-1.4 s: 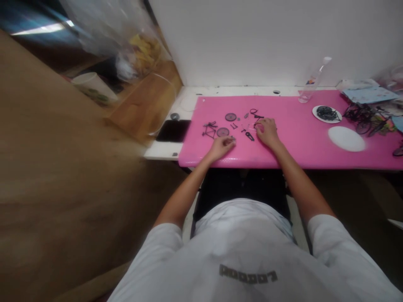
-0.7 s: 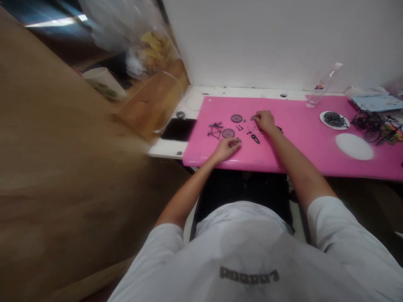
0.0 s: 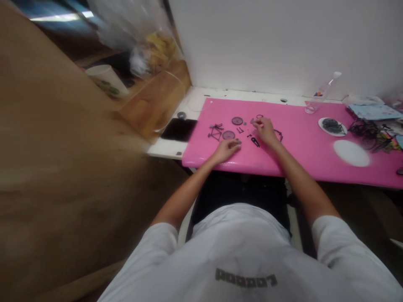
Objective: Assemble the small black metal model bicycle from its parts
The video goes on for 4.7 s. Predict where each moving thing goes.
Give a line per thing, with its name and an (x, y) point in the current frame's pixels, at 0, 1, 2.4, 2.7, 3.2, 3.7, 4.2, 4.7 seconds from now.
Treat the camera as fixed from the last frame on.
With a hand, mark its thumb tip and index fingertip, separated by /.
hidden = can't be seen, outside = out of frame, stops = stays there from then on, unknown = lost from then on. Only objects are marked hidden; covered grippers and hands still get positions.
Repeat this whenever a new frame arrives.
small metal crank and gear piece: (238, 141) (247, 144) stops
left hand: (242, 146)/(241, 145) (249, 145)/(249, 146) stops
right hand: (255, 124)/(252, 126) (249, 143)/(247, 145) (249, 145)/(247, 147) (249, 145)/(246, 147) (250, 145)/(247, 148) (250, 145)/(247, 147) (250, 145)/(250, 140) (248, 144)/(247, 143)

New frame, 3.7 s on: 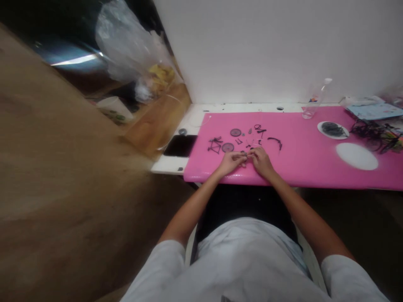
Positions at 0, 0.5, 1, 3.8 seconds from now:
right hand: (249, 154)/(247, 157) (249, 155)/(249, 150) (248, 154)/(247, 153) (277, 140)/(277, 143)

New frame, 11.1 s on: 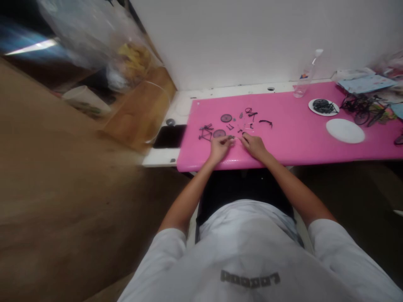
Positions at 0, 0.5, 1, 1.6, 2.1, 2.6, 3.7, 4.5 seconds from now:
right hand: (240, 138)/(242, 142) (239, 140)/(240, 140) (240, 138)/(241, 141) (236, 135)/(238, 144) (235, 138)/(235, 142) (234, 136)/(238, 144) (236, 136)/(237, 140) (238, 134)/(233, 134)

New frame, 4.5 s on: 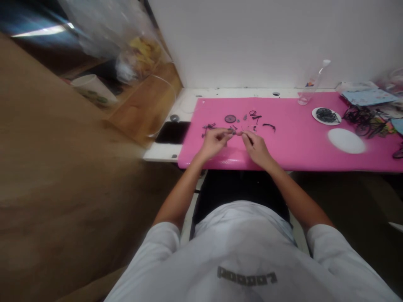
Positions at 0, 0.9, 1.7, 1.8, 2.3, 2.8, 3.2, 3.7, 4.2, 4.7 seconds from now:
small metal crank and gear piece: (232, 132) (234, 134) (234, 138) (235, 138) (235, 138) (235, 139) (236, 135) (237, 139) (238, 138) (243, 133)
small black-handled screwdriver: (245, 135) (243, 138) (243, 143) (244, 142) (242, 140) (243, 143) (247, 139) (248, 138) (249, 138) (252, 136)
left hand: (235, 135)/(234, 133) (237, 137)/(236, 136) (232, 137)/(236, 139) (232, 138)/(237, 139) (236, 138)/(237, 139) (229, 140)/(237, 141) (237, 137)/(239, 135) (238, 140)/(242, 136) (240, 149)/(243, 127) (219, 134)/(222, 128)
right hand: (242, 135)/(236, 135) (239, 138)/(235, 137) (238, 138)/(239, 147) (239, 137)/(240, 147) (239, 140)/(241, 144) (238, 138)/(239, 146) (240, 135)/(243, 140) (238, 139)/(239, 138) (239, 138)/(241, 138) (242, 137)/(244, 139)

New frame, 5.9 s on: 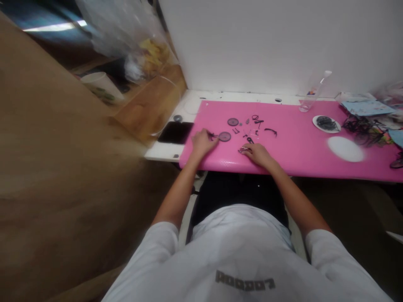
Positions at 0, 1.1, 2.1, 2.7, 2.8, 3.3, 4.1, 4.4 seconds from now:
small metal crank and gear piece: (242, 150) (243, 149) (247, 137) (248, 137) (248, 137) (248, 136) (245, 148) (246, 149)
black model bicycle frame: (211, 135) (210, 132) (228, 131) (235, 139) (235, 139) (237, 140) (235, 146) (236, 147)
left hand: (218, 138)/(211, 134) (215, 133)/(215, 131) (232, 132)/(231, 128) (243, 141)/(244, 135) (243, 141)/(243, 135) (243, 142)/(244, 136) (236, 146)/(241, 145) (236, 147)/(242, 146)
right hand: (242, 152)/(240, 151) (246, 151)/(245, 149) (246, 141)/(249, 145) (249, 135)/(251, 142) (249, 135)/(251, 142) (248, 136)/(252, 141) (243, 151)/(245, 148) (244, 154)/(245, 148)

